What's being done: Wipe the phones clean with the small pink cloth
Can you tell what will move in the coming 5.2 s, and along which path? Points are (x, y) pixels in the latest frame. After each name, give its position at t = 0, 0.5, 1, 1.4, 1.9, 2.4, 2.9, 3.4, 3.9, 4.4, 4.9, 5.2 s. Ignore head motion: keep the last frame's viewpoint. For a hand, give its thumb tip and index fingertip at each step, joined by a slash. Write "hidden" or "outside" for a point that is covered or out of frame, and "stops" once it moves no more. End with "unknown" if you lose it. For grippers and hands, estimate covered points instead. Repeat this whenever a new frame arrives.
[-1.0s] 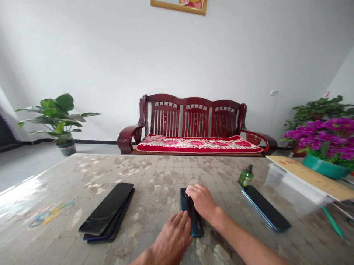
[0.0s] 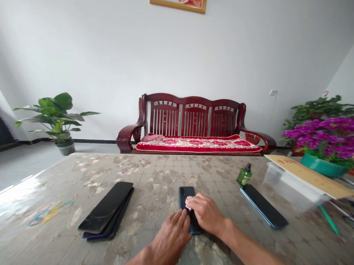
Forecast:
dark blue smartphone: (189, 210) (189, 210) (189, 210) (188, 208) (188, 208) (186, 209) (190, 208) (188, 200) (185, 200) stops
small pink cloth: (189, 202) (189, 201) (188, 200) (190, 200) (193, 196) (196, 193) (198, 190) (198, 192) (189, 199) (192, 193) (195, 189) (185, 195)
left hand: (188, 233)/(191, 223) (189, 233)/(191, 223) (189, 232)/(191, 222) (190, 231)/(189, 224) (187, 223)/(185, 215) (171, 209)/(192, 194) (178, 217)/(185, 194) (182, 212)/(178, 193) (177, 214)/(178, 198) stops
right hand: (193, 207)/(185, 208) (192, 204)/(186, 207) (192, 203)/(185, 205) (197, 201)/(188, 201) (199, 199)/(191, 198) (201, 196)/(194, 193) (203, 193)/(197, 190) (204, 194)/(196, 191) (191, 204)/(184, 205) (193, 196)/(188, 197) (196, 193)/(191, 194) (186, 200)/(181, 201)

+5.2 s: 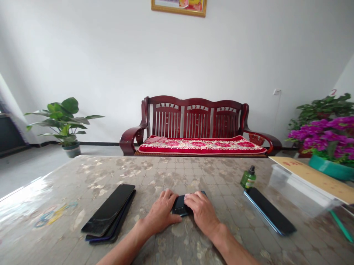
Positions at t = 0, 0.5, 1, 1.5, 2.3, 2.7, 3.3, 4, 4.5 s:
small pink cloth: (187, 198) (191, 196) (194, 197) (197, 194) (188, 199) (191, 198) (193, 197) (187, 201) (190, 197)
right hand: (188, 203)/(182, 204) (193, 201)/(186, 202) (196, 199)/(189, 200) (199, 197)/(193, 198) (191, 204)/(185, 205) (193, 202)/(187, 204) (196, 202)/(189, 202) (190, 207)/(184, 208) (191, 203)/(186, 204)

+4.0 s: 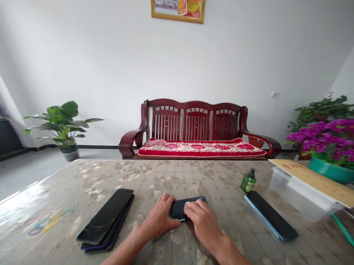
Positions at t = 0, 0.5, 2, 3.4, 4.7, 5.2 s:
dark blue smartphone: (186, 208) (185, 210) (187, 210) (189, 210) (193, 207) (194, 206)
small pink cloth: (187, 205) (190, 201) (192, 195) (200, 195) (208, 192) (208, 191)
left hand: (174, 222)/(176, 206) (174, 222)/(176, 206) (177, 217)/(179, 206) (178, 215)/(182, 199) (178, 212)/(180, 209) (186, 210)/(186, 206)
right hand: (189, 212)/(183, 214) (190, 208)/(186, 209) (195, 203)/(188, 200) (204, 202)/(196, 197) (213, 195)/(205, 190) (214, 195)/(207, 189)

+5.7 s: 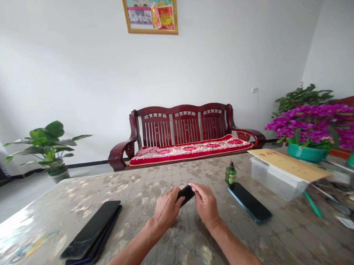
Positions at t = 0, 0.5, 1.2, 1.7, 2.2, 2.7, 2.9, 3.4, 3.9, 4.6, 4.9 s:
dark blue smartphone: (184, 197) (181, 196) (180, 196) (178, 198) (168, 205) (172, 208) (171, 209) (172, 207) (173, 205) (176, 215) (176, 215)
small pink cloth: (192, 186) (186, 185) (188, 186) (178, 188) (181, 189) (184, 190) (176, 194) (180, 191) (188, 190) (187, 192) (182, 191)
left hand: (180, 198)/(180, 199) (181, 198)/(181, 198) (178, 196)/(177, 196) (178, 198)/(179, 197) (163, 206)/(163, 207) (164, 211)/(164, 214) (165, 211)/(166, 213) (164, 208)/(164, 209) (164, 206)/(164, 207) (167, 231)/(172, 224) (171, 236)/(176, 223)
right hand: (198, 190)/(190, 184) (194, 192)/(185, 184) (193, 191)/(188, 183) (187, 197)/(178, 188) (185, 196)/(177, 191) (188, 195)/(179, 191) (180, 201)/(171, 197) (184, 198)/(176, 193) (195, 192)/(187, 186) (188, 193)/(187, 189) (183, 192)/(181, 188)

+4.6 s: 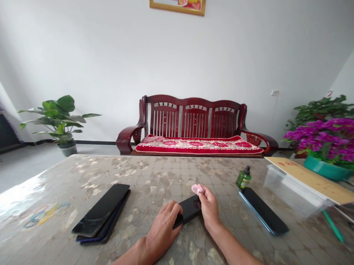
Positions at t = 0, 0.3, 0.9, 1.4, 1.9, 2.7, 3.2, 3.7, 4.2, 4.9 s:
small pink cloth: (197, 189) (192, 186) (179, 184) (175, 185) (174, 187) (181, 194) (182, 192) (182, 194) (181, 194) (183, 188)
left hand: (176, 224)/(182, 219) (180, 230)/(186, 218) (194, 247)/(188, 210) (198, 246)/(189, 204) (200, 244)/(190, 205) (189, 244)/(183, 210) (182, 234)/(184, 207) (178, 232)/(183, 207) (176, 232)/(183, 208) (183, 234)/(182, 208)
right hand: (199, 190)/(197, 186) (194, 188)/(191, 184) (180, 183)/(176, 182) (176, 184)/(173, 185) (174, 185)/(171, 187) (186, 196)/(178, 198) (187, 194)/(180, 197) (187, 194)/(180, 197) (186, 195)/(180, 199) (188, 190)/(180, 193)

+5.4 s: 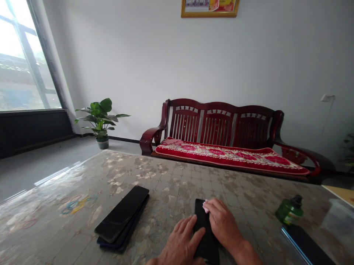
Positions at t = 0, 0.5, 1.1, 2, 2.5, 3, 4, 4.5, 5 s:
small pink cloth: (206, 206) (206, 210) (207, 208) (206, 213) (206, 211) (204, 210) (199, 205) (203, 206) (207, 210)
left hand: (198, 261)/(204, 230) (200, 261)/(205, 230) (194, 260)/(205, 231) (195, 259)/(205, 230) (198, 259)/(205, 231) (204, 262)/(205, 230) (205, 261)/(206, 233) (206, 263)/(206, 238) (203, 262)/(205, 242)
right hand: (213, 211)/(203, 211) (212, 213)/(202, 214) (216, 212)/(204, 204) (212, 213)/(206, 216) (210, 215)/(201, 213) (206, 214)/(200, 214) (201, 209)/(193, 210) (205, 211)/(198, 213) (209, 215)/(202, 216)

